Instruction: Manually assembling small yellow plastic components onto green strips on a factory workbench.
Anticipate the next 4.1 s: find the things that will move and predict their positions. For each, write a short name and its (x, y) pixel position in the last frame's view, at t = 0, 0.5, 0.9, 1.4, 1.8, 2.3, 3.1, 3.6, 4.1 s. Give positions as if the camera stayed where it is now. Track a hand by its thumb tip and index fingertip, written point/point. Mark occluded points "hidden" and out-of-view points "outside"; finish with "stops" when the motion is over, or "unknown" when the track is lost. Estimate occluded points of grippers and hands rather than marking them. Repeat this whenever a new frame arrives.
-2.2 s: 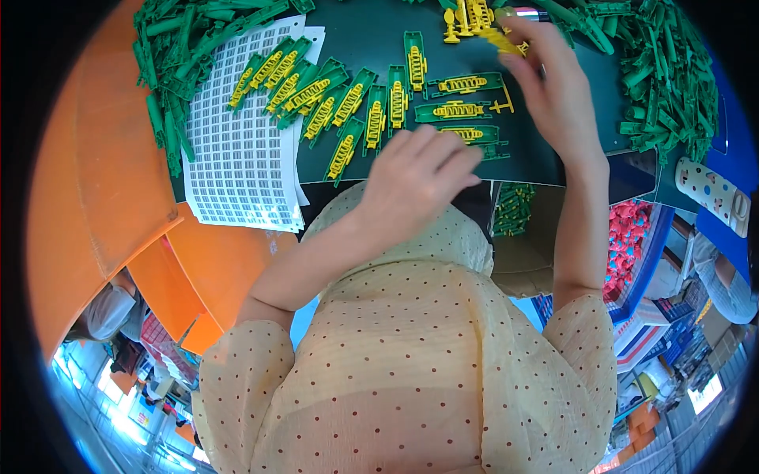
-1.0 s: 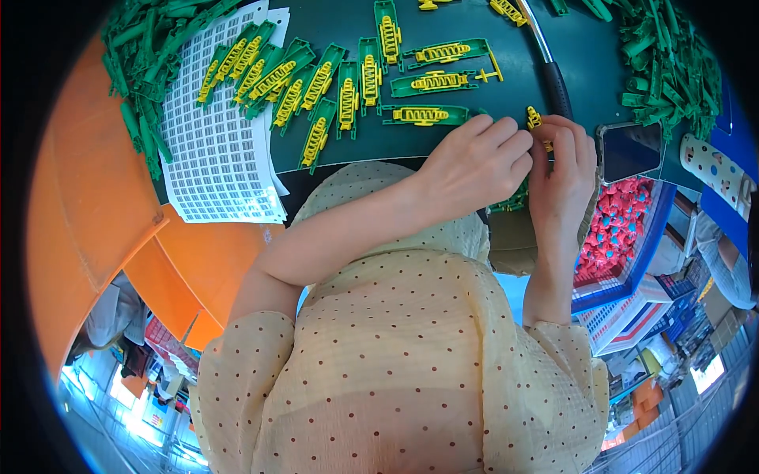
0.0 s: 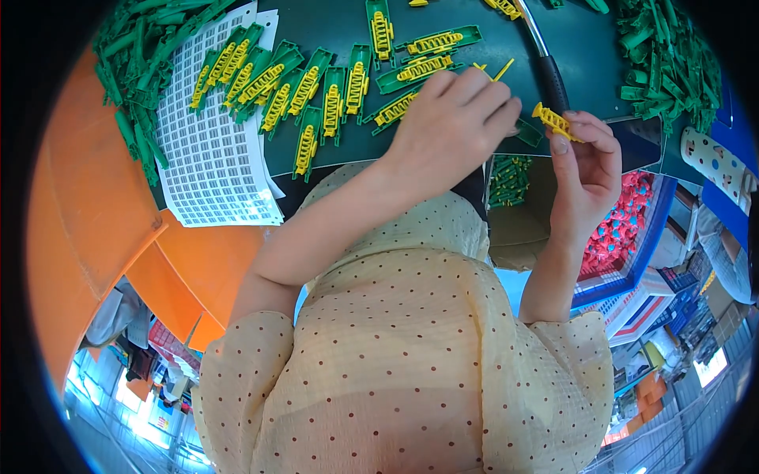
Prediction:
yellow ribbed plastic piece: (555, 122) (516, 128) (506, 127) (503, 125) (502, 129) (504, 122) (481, 78) stops
green plastic strip: (522, 130) (500, 123) (504, 126) (503, 125) (502, 128) (505, 122) (487, 78) stops
yellow ribbed plastic piece: (503, 6) (503, 6) (503, 6) (503, 6) (503, 6) (503, 6) outside (511, 28) (525, 58)
left hand: (496, 134)/(511, 111) (480, 134)/(492, 107) (479, 130)/(494, 107) (478, 129)/(490, 108) (474, 129)/(488, 114) (471, 136)/(488, 127) (322, 22)/(321, 9) outside outside
right hand: (554, 139)/(575, 119) (520, 143)/(518, 119) (514, 140)/(506, 118) (509, 138)/(506, 119) (512, 137)/(507, 121) (511, 138)/(511, 118) (490, 24)/(493, 3) (506, 38)/(518, 12) (534, 84)/(548, 76)

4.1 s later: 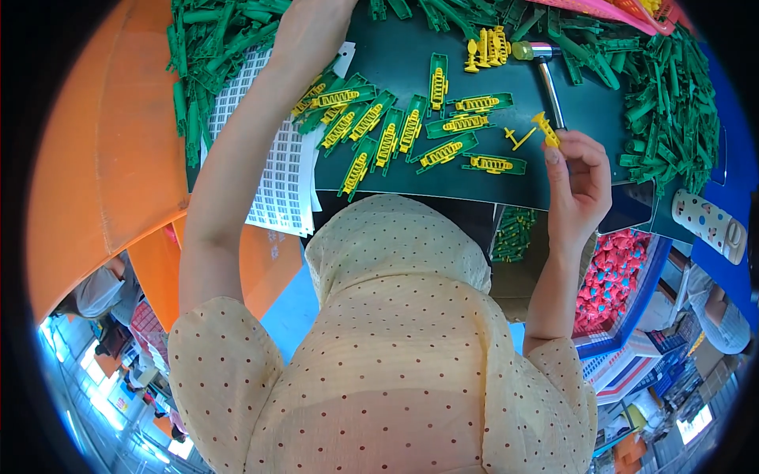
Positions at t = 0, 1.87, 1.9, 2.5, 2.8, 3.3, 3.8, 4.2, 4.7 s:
yellow ribbed plastic piece: (546, 129) (529, 181) (530, 184) (514, 169) (527, 183) (491, 186) stops
green plastic strip: hidden (485, 180) (485, 180) (488, 170) (505, 192) (489, 185) stops
left hand: (344, 11)/(341, 3) (458, 190)/(468, 170) (458, 193)/(468, 173) (474, 208)/(492, 189) (475, 196)/(492, 177) (473, 192)/(486, 173) (470, 194)/(480, 176) (461, 191)/(475, 181) (460, 195)/(474, 186)
right hand: (549, 151)/(561, 146) (521, 194)/(527, 175) (522, 198)/(529, 179) (512, 186)/(523, 167) (526, 199)/(538, 178) (496, 203)/(498, 186) (495, 203)/(493, 187) (494, 202)/(493, 185) (495, 199)/(496, 180)

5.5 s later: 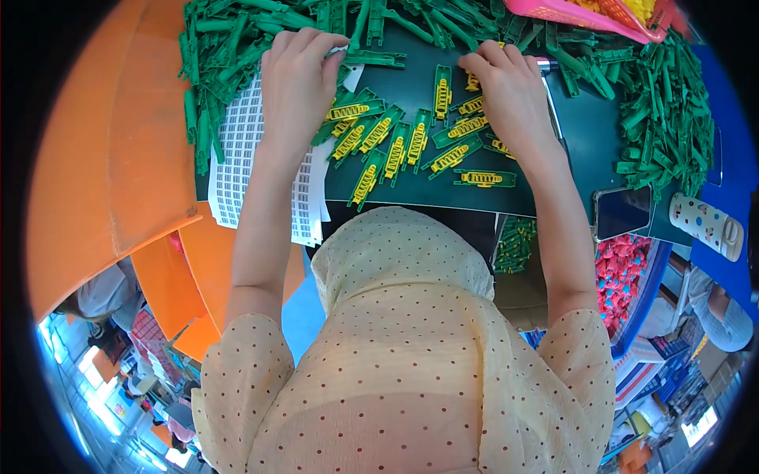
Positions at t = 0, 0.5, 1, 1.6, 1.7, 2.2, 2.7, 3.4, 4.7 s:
yellow ribbed plastic piece: (473, 81) (459, 74) (542, 74) (522, 204) (518, 203) (517, 204) (524, 203) (583, 207) (550, 200)
green plastic strip: (375, 58) (384, 47) (437, 114) (492, 204) (489, 201) (489, 195) (517, 178) hidden hidden
left hand: (342, 54)/(346, 42) (365, 55)/(367, 43) (460, 224)/(472, 217) (465, 209)/(468, 196) (467, 205)/(469, 193) (463, 211)/(463, 192) (495, 228)/(500, 202) (518, 229)/(527, 223) (518, 205)/(527, 188)
right hand: (487, 78)/(466, 59) (470, 71)/(467, 64) (534, 93)/(540, 82) (520, 216)/(527, 193) (515, 217)/(521, 195) (513, 217)/(519, 197) (517, 213)/(528, 198) (571, 214)/(591, 189) (538, 212)/(560, 193)

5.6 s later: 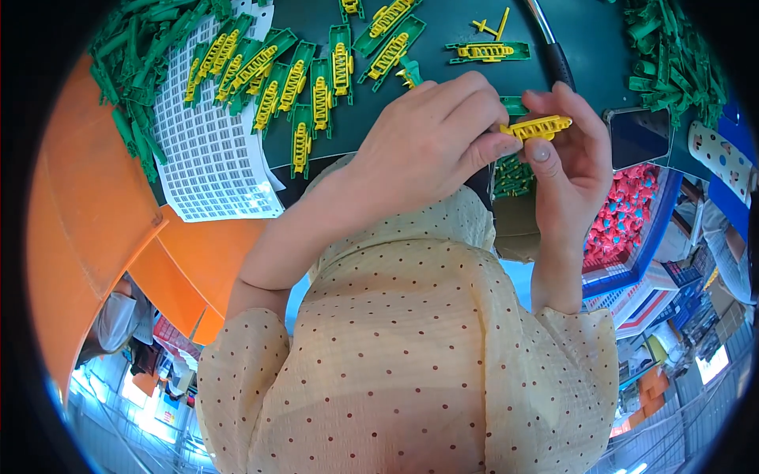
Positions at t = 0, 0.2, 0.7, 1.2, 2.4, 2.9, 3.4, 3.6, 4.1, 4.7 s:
yellow ribbed plastic piece: (536, 128) (512, 143) (489, 109) (486, 107) (468, 91) (454, 90) stops
green plastic strip: (505, 105) (505, 105) (487, 108) (486, 106) (468, 91) (461, 92) stops
yellow ribbed plastic piece: hidden hidden hidden hidden outside outside outside outside outside (533, 87)
green plastic strip: hidden hidden hidden hidden hidden hidden hidden outside (531, 156) (517, 133)
left hand: (501, 137)/(493, 120) (484, 150)/(472, 135) (466, 126)/(468, 96) (462, 120)/(468, 99) (441, 99)/(439, 85) (357, 14)/(353, 6) outside outside (492, 171)/(506, 166) (518, 125)/(502, 99)
right hand: (529, 140)/(541, 99) (506, 155)/(516, 127) (497, 121)/(494, 98) (496, 122)/(497, 103) (470, 100)/(465, 77) outside outside outside outside (547, 98)/(521, 68)

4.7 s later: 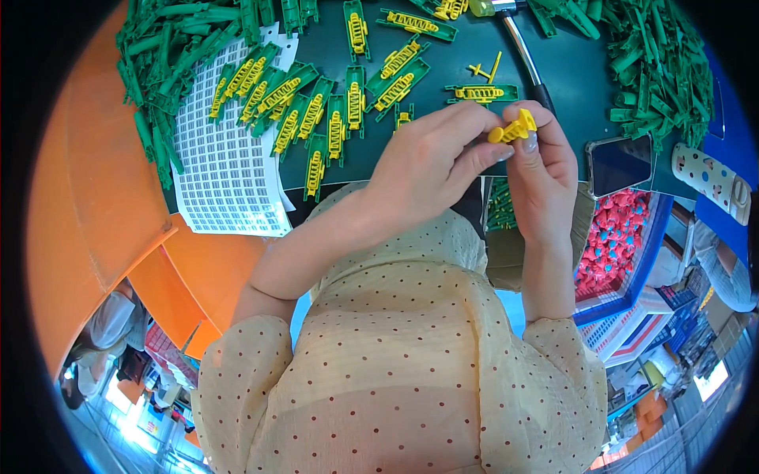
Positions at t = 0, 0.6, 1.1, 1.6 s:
yellow ribbed plastic piece: (512, 128) (493, 173) (469, 189) (505, 172)
green plastic strip: (505, 167) (488, 142) stops
left hand: (504, 160)/(491, 137) (472, 162)/(477, 180) (460, 202)/(467, 178) (461, 183)/(464, 155)
right hand: (528, 135)/(508, 109) (490, 177)/(492, 137) (468, 199)/(480, 185) (497, 193)/(506, 179)

